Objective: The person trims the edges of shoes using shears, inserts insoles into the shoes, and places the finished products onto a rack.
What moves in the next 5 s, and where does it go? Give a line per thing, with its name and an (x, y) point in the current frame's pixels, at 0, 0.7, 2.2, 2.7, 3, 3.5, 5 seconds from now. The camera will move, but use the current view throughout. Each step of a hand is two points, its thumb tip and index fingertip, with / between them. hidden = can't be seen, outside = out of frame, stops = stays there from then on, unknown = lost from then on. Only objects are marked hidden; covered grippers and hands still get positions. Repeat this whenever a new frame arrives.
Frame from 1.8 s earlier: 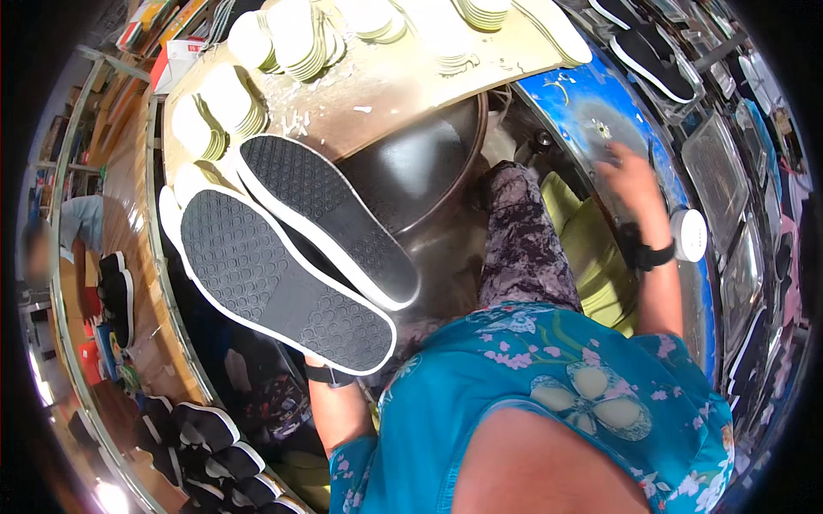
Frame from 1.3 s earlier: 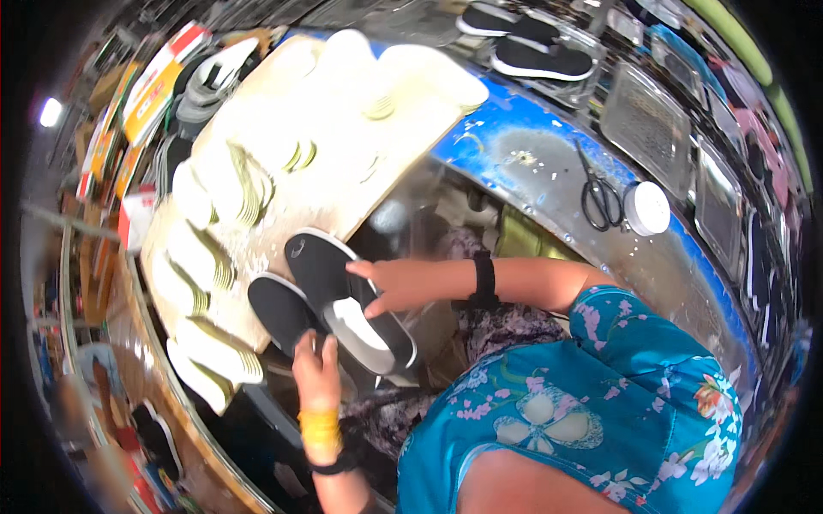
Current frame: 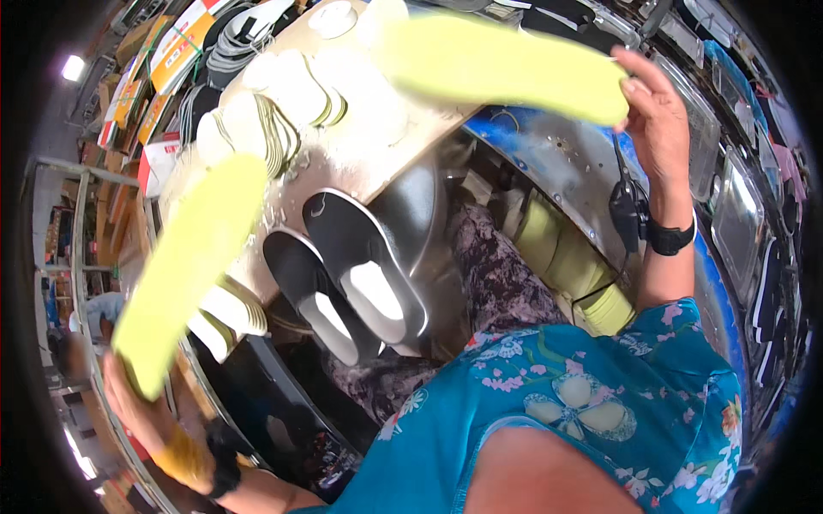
pair of black slip-on shoes: (345, 278) (337, 269) (346, 256) (214, 271) (133, 260) hidden hidden
pair of black slip-on shoes: (566, 21) (566, 21) (566, 21) (566, 21) (566, 21) outside (335, 262)
white and yellow-green insole: (190, 270) (331, 317) (350, 317) hidden hidden hidden hidden
white and yellow-green insole: (504, 67) (370, 319) (382, 301) (198, 290) hidden hidden hidden
left hand: (133, 364)/(110, 347) (356, 360)/(351, 331) (366, 283)/(343, 287) (184, 296)/(184, 298) (108, 269)/(113, 274) (400, 304)/(392, 292) (291, 304)/(285, 303)
right hand: (618, 78)/(602, 63) (422, 370)/(398, 364) (376, 299)/(356, 278) (415, 219)/(396, 198) (398, 207)/(384, 189) outside (521, 205)/(519, 192)

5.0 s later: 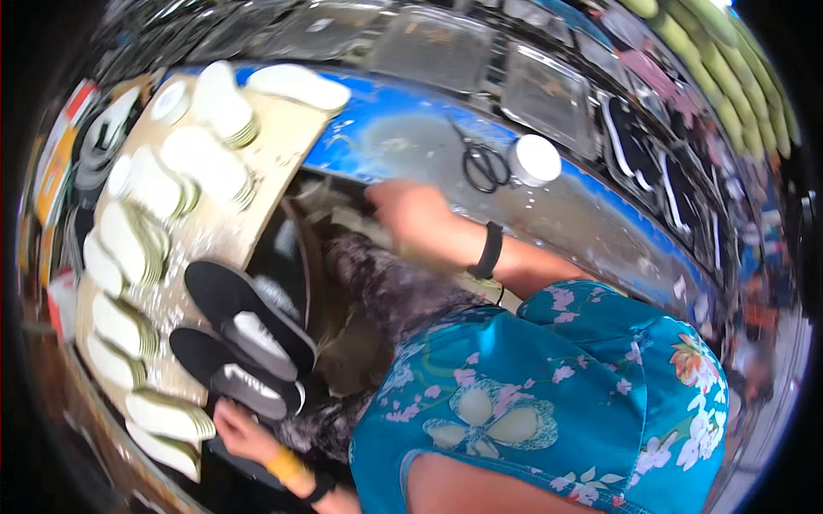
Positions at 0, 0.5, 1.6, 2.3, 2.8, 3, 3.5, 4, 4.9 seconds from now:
pair of black slip-on shoes: (244, 342) (229, 341) (291, 417) (228, 433) (230, 421) (236, 411) outside outside hidden
pair of black slip-on shoes: (628, 144) (628, 144) (628, 144) (628, 144) (628, 144) hidden hidden hidden (597, 123)
black-handled shears: (480, 159) (473, 144) (314, 338) (325, 360) (310, 387) (296, 400) (278, 392) (315, 413) hidden
left hand: (224, 397)/(219, 398) (234, 374)/(240, 387) (287, 452)/(273, 433) (265, 437)/(256, 424) (272, 422)/(270, 405) (267, 436)/(264, 418) outside outside (327, 312)/(313, 303)
right hand: (387, 219)/(380, 208) (494, 157)/(498, 130) (347, 346)/(316, 320) (360, 363)/(327, 340) (347, 384)/(305, 365) (341, 385)/(298, 372) (305, 383)/(281, 368) (319, 412)/(294, 394) (625, 144)/(631, 126)

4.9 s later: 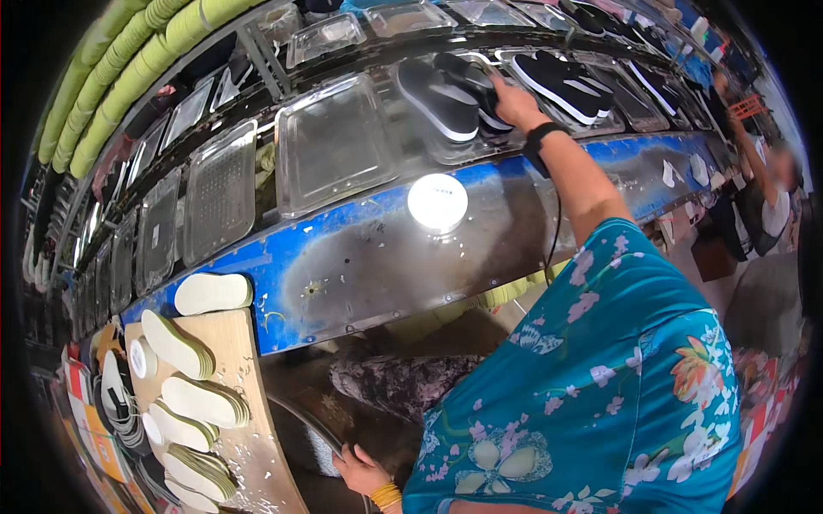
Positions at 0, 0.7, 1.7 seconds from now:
pair of black slip-on shoes: (457, 96) (433, 93) outside
left hand: (356, 447)/(344, 445) (359, 440)/(350, 440) outside
right hand: (497, 96)/(488, 71) (450, 103)/(427, 74) (355, 505)/(320, 508)

